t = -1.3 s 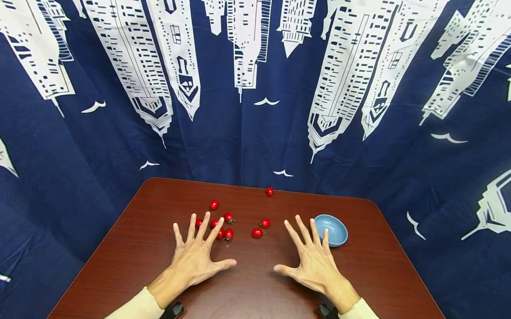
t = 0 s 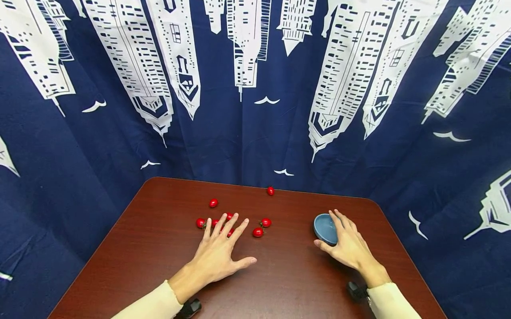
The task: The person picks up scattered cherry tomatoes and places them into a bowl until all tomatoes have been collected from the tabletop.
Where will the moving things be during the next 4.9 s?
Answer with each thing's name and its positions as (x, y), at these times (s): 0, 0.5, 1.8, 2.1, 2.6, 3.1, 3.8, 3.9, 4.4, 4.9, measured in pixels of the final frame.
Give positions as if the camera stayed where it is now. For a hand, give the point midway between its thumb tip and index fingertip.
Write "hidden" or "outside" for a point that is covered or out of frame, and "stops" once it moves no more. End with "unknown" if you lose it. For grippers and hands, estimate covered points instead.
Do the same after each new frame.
small blue bowl: (330, 229) (330, 229) (306, 241) (301, 245) (292, 250) (282, 256) (273, 263) (272, 263) stops
left hand: (257, 239) (269, 239) (291, 243) (291, 243) (287, 249) (276, 255) (267, 260) (266, 261) (264, 262) (242, 239)
right hand: (326, 226) (334, 227) (309, 241) (304, 245) (296, 250) (285, 257) (281, 262) (280, 263) stops

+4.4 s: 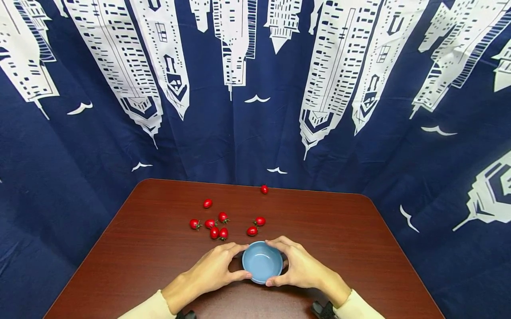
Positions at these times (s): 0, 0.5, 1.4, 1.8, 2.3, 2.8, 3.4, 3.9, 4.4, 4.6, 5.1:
red cherry tomato: (194, 224) (194, 224) (194, 224) (194, 224) (193, 224) (196, 223) (209, 222) (221, 226) (239, 233) (245, 236) (256, 244)
left hand: (257, 260) (235, 238) (205, 223) (206, 225) (204, 227) (206, 223) (219, 225) (232, 228) (249, 235) (256, 240) (268, 248)

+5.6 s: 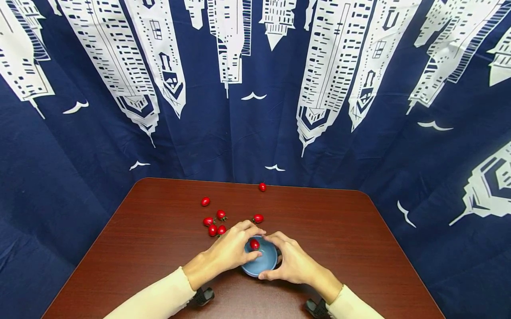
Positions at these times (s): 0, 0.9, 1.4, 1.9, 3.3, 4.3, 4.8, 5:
red cherry tomato: (255, 245) (251, 263) stops
red cherry tomato: (205, 202) (205, 202) (205, 202) (205, 202) (207, 203) (204, 201) (214, 205) (219, 207)
left hand: (269, 244) (256, 232) (241, 216) (221, 202) (214, 203) (212, 201) (222, 205) (227, 208)

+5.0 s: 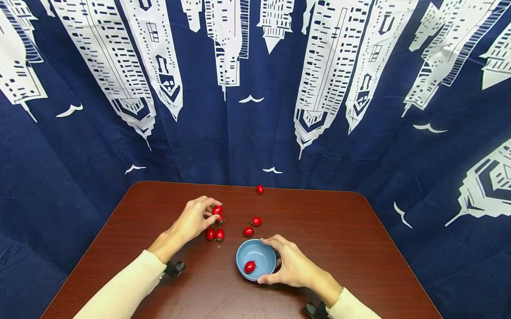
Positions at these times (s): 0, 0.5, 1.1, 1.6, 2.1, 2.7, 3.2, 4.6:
red cherry tomato: (217, 210) (230, 219) (245, 233) (251, 244) (251, 247) (261, 267) stops
left hand: (225, 212) (238, 220) (252, 235) (258, 246) (259, 249) (262, 246) (260, 245) (234, 229)

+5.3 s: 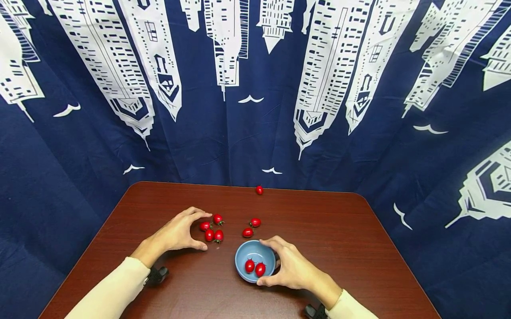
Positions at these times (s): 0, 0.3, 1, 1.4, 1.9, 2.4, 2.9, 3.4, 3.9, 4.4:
red cherry tomato: (205, 226) (205, 226) (205, 226) (203, 226) (201, 225) (200, 222) (207, 219) (220, 223) (236, 232) (250, 242)
left hand: (215, 231) (215, 231) (214, 229) (212, 228) (210, 227) (209, 224) (215, 221) (229, 225) (246, 234) (259, 245)

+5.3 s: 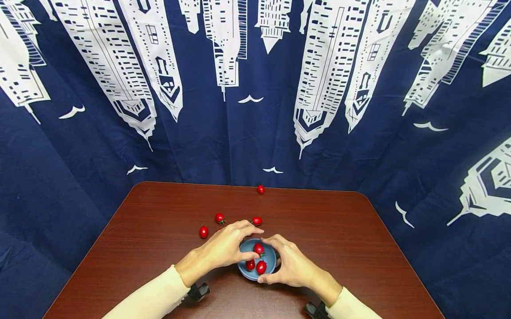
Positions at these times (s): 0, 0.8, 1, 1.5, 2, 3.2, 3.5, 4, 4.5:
left hand: (266, 244) (259, 241) (254, 238) (236, 231) (219, 231) (214, 233) (214, 232) (213, 229) (218, 229)

